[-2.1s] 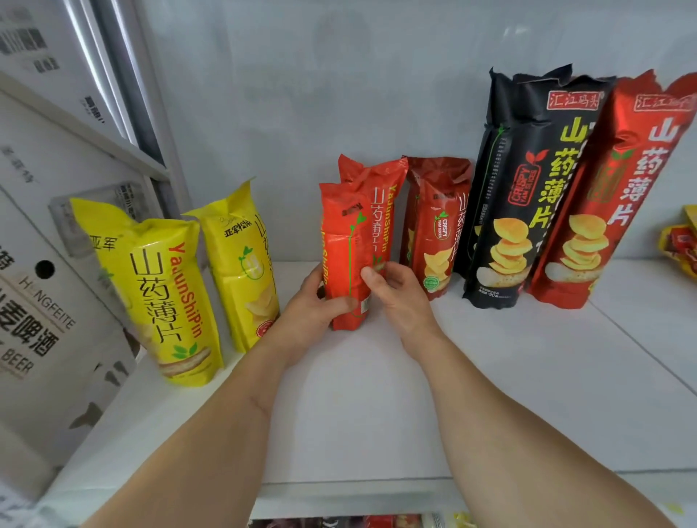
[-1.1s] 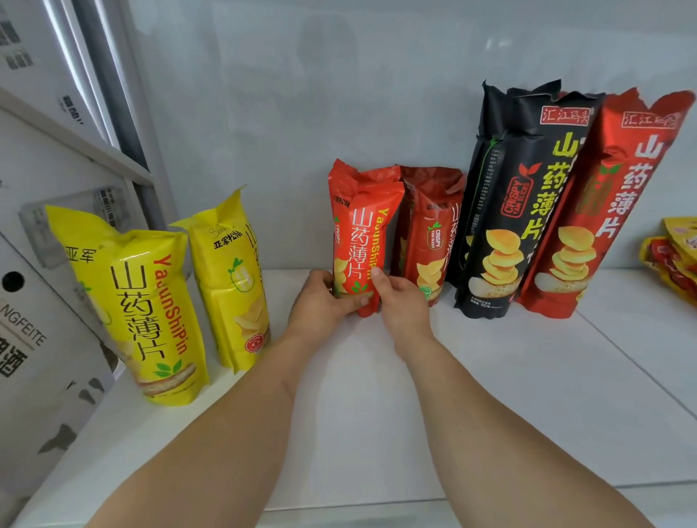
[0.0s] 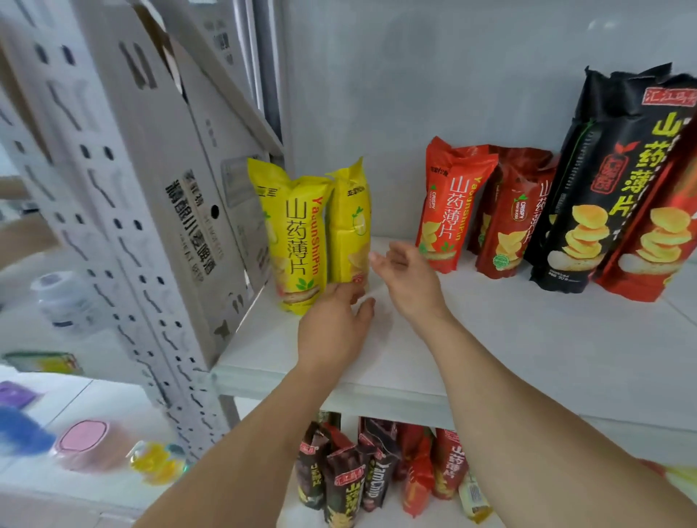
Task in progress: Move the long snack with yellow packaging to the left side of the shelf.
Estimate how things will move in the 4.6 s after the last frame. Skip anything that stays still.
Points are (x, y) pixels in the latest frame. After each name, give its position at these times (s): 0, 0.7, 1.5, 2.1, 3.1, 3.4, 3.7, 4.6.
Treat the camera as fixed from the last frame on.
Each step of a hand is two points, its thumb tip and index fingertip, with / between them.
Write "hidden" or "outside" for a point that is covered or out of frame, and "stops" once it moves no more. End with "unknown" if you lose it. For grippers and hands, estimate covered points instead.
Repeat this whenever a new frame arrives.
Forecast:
long yellow yam chip pack: (296, 240) (300, 237) (325, 238) (336, 239) (296, 248) (301, 249) (303, 250) (340, 248)
long yellow yam chip pack: (350, 226) (351, 231) (375, 229) (378, 224) (360, 242) (363, 238) (363, 238) (384, 219)
left hand: (367, 297)/(360, 288) (325, 277)/(287, 256) (342, 282)/(319, 252) (345, 286)/(333, 260) (313, 302)/(300, 272) (315, 300)/(304, 271) (315, 298)/(305, 272) (359, 300)/(338, 265)
right hand: (369, 255)/(387, 245) (324, 274)/(364, 236) (358, 264)/(381, 240) (376, 264)/(375, 234) (336, 294)/(366, 240) (341, 298)/(376, 248) (346, 298)/(375, 249) (364, 251)/(387, 224)

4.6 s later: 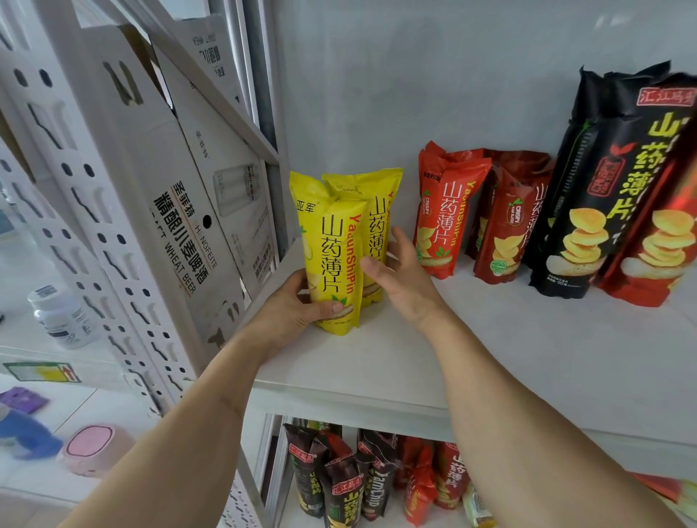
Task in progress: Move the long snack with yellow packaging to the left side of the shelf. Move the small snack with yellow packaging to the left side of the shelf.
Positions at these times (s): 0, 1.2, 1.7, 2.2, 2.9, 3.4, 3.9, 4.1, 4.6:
long yellow yam chip pack: (332, 256) (360, 219) (366, 214) (360, 221) (360, 221) hidden hidden hidden hidden
long yellow yam chip pack: (375, 226) (381, 167) (384, 161) (386, 197) (386, 197) hidden hidden hidden hidden
left hand: (348, 309)/(329, 273) (374, 257)/(358, 235) (381, 252)/(362, 235) (402, 306)/(392, 295) outside outside outside outside outside
right hand: (351, 260)/(378, 232) (354, 217)/(395, 208) (358, 226)/(382, 220) (442, 295)/(443, 291) outside outside outside outside outside

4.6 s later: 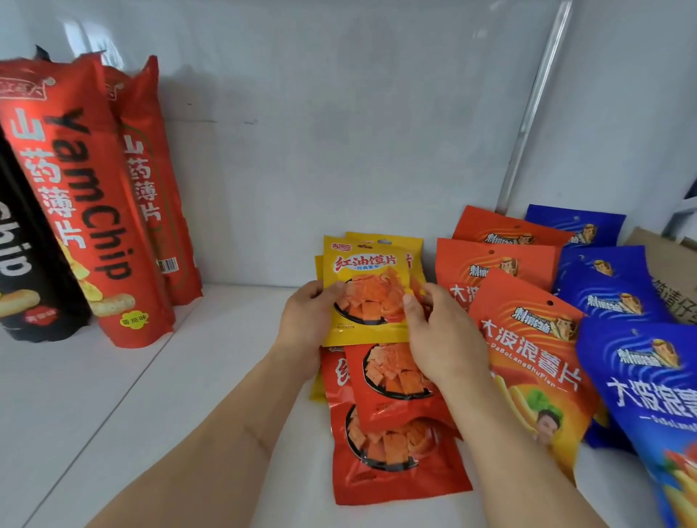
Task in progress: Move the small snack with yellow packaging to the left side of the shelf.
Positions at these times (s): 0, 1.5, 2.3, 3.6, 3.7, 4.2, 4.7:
small yellow snack packet pair: (368, 292) (350, 288) (272, 298) (245, 305) (239, 301) (216, 290) (209, 292)
left hand: (347, 285)/(349, 294) (327, 279)/(330, 274) (253, 291)/(259, 281) (237, 277)/(250, 281) (233, 273)/(246, 277) (207, 260)/(218, 269) (212, 274)/(216, 265)
right hand: (410, 290)/(422, 278) (403, 263)/(400, 254) (399, 274)/(410, 253) (270, 301)/(279, 298) (270, 301)/(276, 298) (263, 299)/(263, 298) (250, 288)/(252, 299)

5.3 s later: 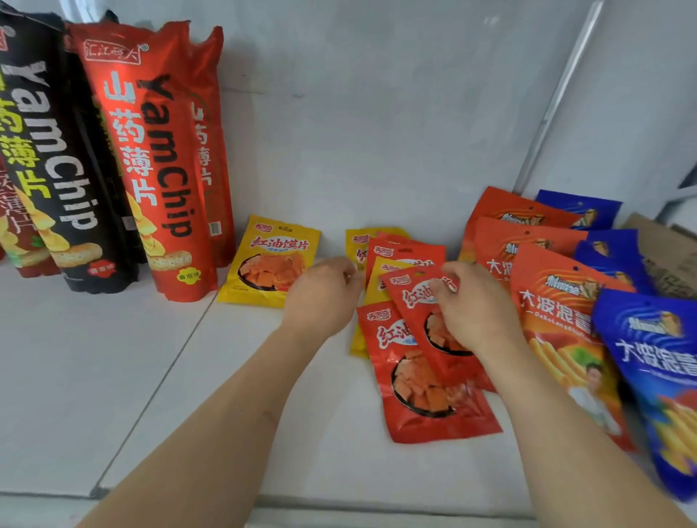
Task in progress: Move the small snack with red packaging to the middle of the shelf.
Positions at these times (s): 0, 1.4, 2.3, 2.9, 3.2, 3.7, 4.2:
small yellow snack packet: (376, 292) (376, 292) (406, 320) (406, 317) (406, 357) stops
small red snack packet pair: (430, 354) (400, 335) (332, 312) (337, 309) (338, 309) (351, 297) (351, 257)
small red snack packet pair: (405, 255) (405, 255) (405, 255) (405, 255) (413, 281) (418, 281) (475, 240)
left hand: (359, 266)/(351, 272) (329, 255)/(331, 271) (308, 276)/(308, 259) (315, 279)/(316, 266) (318, 280)/(319, 264) (327, 269)/(325, 258) (322, 222)/(317, 215)
right hand: (432, 278)/(442, 268) (383, 331)/(421, 284) (411, 300)/(455, 279) (422, 291)/(416, 292) (430, 284)/(431, 288) (433, 268)/(431, 269) (508, 236)/(504, 231)

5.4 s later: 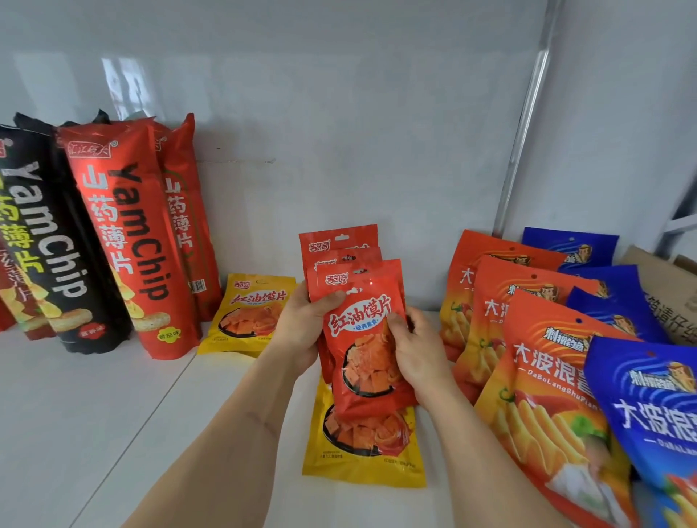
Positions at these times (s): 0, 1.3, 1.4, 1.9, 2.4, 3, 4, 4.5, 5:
small yellow snack packet: (315, 302) (315, 302) (315, 302) (315, 302) (344, 323) (325, 317) (325, 308) (311, 304) (238, 331)
small red snack packet pair: (340, 248) (421, 244) (418, 243) (429, 241) (427, 252) (408, 266) (396, 260) stops
small red snack packet pair: (365, 340) (430, 346) (427, 344) (437, 344) (432, 347) (413, 343) (395, 340) (391, 346) (398, 352)
left hand: (349, 289)/(339, 278) (338, 330)/(328, 320) (336, 337)/(324, 328) (375, 353)/(375, 340) (344, 359)/(348, 344) (333, 322)/(334, 320) (314, 316)/(297, 316) (299, 307)/(295, 310) (224, 325)/(232, 323)
right hand: (388, 305)/(385, 305) (432, 305)/(438, 292) (428, 304)/(436, 291) (439, 300)/(448, 288) (437, 307)/(447, 297) (418, 310)/(429, 304) (415, 285)/(437, 275) (403, 297)/(426, 276) (343, 397)/(362, 401)

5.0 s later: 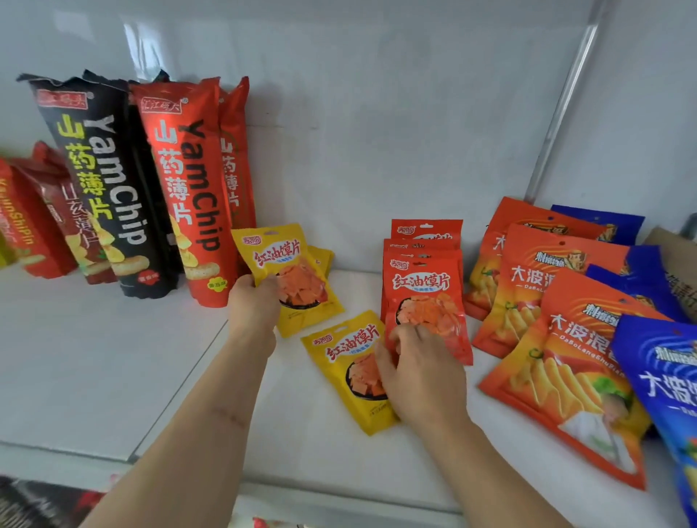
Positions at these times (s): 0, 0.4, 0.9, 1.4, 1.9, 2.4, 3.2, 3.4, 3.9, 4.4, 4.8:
small yellow snack packet: (355, 368) (351, 375) (341, 390) (335, 354) (285, 315) (285, 319) (271, 320) stops
small yellow snack packet: (290, 278) (270, 303) (243, 303) (296, 286) (292, 247) (303, 265) (289, 263) stops
small red snack packet pair: (425, 233) (425, 233) (425, 233) (425, 233) (425, 233) (425, 233) (424, 233) (418, 235) (406, 235) (368, 235) (370, 243)
small red snack packet pair: (427, 305) (427, 305) (427, 305) (427, 305) (427, 305) (427, 305) (422, 313) (413, 315) (403, 317) (369, 316) (346, 299)
left hand: (270, 276)/(277, 275) (247, 297)/(254, 292) (213, 302)/(219, 289) (274, 297)/(289, 297) (267, 267)/(275, 268) (272, 276)/(262, 267) (350, 261)/(346, 253) (368, 259)/(364, 257) (360, 266)/(354, 267) (346, 261)/(342, 263) (420, 307)/(415, 307)
right hand: (379, 343)/(395, 348) (354, 363)/(391, 363) (355, 351)/(388, 343) (363, 321)/(381, 322) (313, 294)/(336, 294) (302, 297)/(325, 307) (431, 271)/(451, 285) (421, 268)/(436, 277) (405, 263)/(422, 275) (394, 274)/(405, 279) (489, 327)/(496, 331)

